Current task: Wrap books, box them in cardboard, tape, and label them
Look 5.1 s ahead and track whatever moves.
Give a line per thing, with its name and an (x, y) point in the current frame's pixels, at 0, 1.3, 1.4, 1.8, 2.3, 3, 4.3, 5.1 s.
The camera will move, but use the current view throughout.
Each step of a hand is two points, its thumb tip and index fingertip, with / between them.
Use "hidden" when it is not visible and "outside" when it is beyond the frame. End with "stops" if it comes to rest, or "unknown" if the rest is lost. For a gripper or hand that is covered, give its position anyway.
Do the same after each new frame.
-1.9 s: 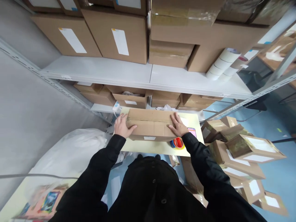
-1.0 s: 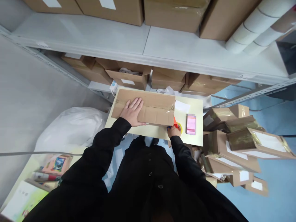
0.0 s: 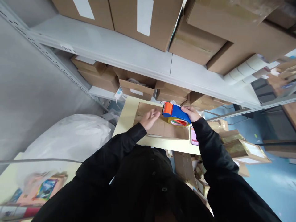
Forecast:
brown cardboard box: (162, 122) (159, 123) (159, 123) (164, 122) (160, 120) (166, 120) (162, 112) (157, 111)
blue and orange tape dispenser: (177, 115) (176, 119) (176, 119) (180, 118) (202, 127) (210, 133) (192, 136) (184, 135)
left hand: (162, 114)/(160, 110) (134, 118)/(132, 112) unknown
right hand: (180, 108)/(182, 116) (177, 112)/(183, 119) (177, 112)/(183, 119) (176, 112)/(180, 118) (199, 124)/(201, 129) (202, 129)/(202, 134) (184, 142)/(185, 140) (176, 120)/(177, 115)

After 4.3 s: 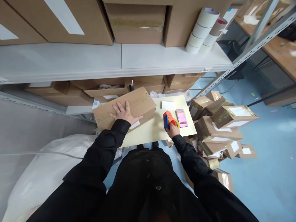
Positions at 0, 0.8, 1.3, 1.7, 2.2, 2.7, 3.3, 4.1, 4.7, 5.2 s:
brown cardboard box: (125, 110) (124, 110) (128, 123) (128, 119) (127, 115) (135, 113) (141, 112) (139, 123) (140, 121) (139, 120)
blue and orange tape dispenser: (170, 121) (157, 124) (157, 124) (157, 124) (162, 120) (167, 120) (172, 115) (171, 133) (166, 133) (164, 139)
left hand: (142, 118)/(126, 102) (112, 132)/(110, 129) (106, 118)/(107, 121) (108, 117)/(109, 120) (122, 113)/(115, 103) (145, 111)/(141, 100) (166, 111)/(163, 114) (154, 118)/(152, 116) (157, 127)/(157, 121) unknown
right hand: (168, 129)/(170, 126) (151, 111)/(152, 105) (156, 116)/(157, 116) (151, 117)/(154, 113) (161, 128)/(165, 126) (163, 128)/(165, 129) (173, 120)/(171, 125) (167, 129)/(164, 132) (162, 130)/(160, 131) (163, 136)/(159, 137)

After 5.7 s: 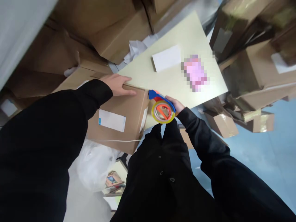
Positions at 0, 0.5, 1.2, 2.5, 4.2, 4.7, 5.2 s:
brown cardboard box: (116, 115) (109, 116) (110, 119) (115, 111) (124, 113) (118, 108) (119, 104)
blue and orange tape dispenser: (162, 107) (155, 84) (157, 93) (162, 103) hidden (167, 107) (163, 87)
right hand: (165, 96)/(159, 102) (158, 70)/(154, 77) (165, 79)/(161, 85) (165, 86)/(162, 92) unknown

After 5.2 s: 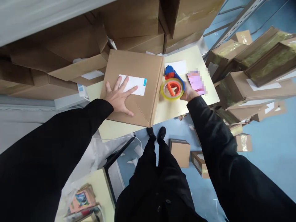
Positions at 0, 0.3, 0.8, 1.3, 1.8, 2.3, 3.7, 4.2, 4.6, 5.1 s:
brown cardboard box: (131, 90) (132, 88) (130, 88) (115, 92) (114, 91) (113, 91) (123, 101) (122, 102) (122, 102) (118, 99)
blue and orange tape dispenser: (173, 84) (170, 131) (154, 142) (166, 95) (170, 113) (169, 103) outside outside stops
right hand: (176, 79)/(171, 83) (173, 120)/(168, 120) (163, 134)/(157, 137) (167, 87)/(163, 91) (169, 103)/(168, 107) (154, 84)/(158, 86) outside (166, 111)/(161, 79) (157, 114)/(156, 95) unknown

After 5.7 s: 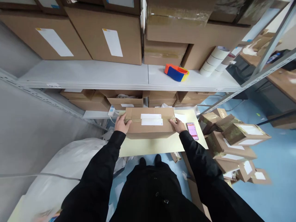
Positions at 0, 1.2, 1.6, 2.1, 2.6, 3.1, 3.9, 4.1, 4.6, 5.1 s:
brown cardboard box: (150, 122) (141, 118) stops
white shipping label: hidden hidden hidden (182, 112) (184, 111) (185, 102) (174, 106) (175, 109) (175, 107) (185, 102)
stack of white labels: (181, 118) (181, 118) (181, 118) (181, 117) (183, 114) (187, 109) (184, 112) (185, 113) (182, 114) (180, 117)
left hand: (130, 121)/(125, 114) (177, 114)/(177, 112) (182, 111)/(177, 109) (181, 110)/(179, 109) (183, 111)/(181, 106) (185, 104)/(186, 102) (183, 107)/(182, 110) (183, 107)/(181, 109) (179, 102)/(177, 103) (185, 96)/(182, 98)
right hand: (170, 120)/(171, 119) (178, 120)/(175, 118) (181, 116)/(179, 115) (185, 112)/(184, 110) (187, 110)/(187, 111) (192, 102)/(188, 102) (182, 108)/(181, 110) (184, 107)/(182, 109) (181, 110)/(180, 105) (193, 102)/(186, 100)

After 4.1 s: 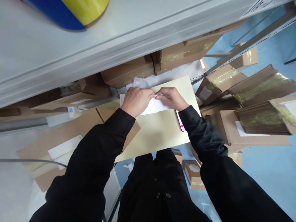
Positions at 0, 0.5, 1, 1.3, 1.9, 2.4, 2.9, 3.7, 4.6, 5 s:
white shipping label: (139, 105) (138, 101) (144, 97) (103, 195) hidden hidden hidden outside (92, 156) (111, 186)
left hand: (154, 96)/(153, 99) (144, 88)/(142, 88) (136, 81)/(137, 85) unknown
right hand: (155, 97)/(155, 99) (156, 98)/(153, 84) (163, 98)/(154, 81) unknown

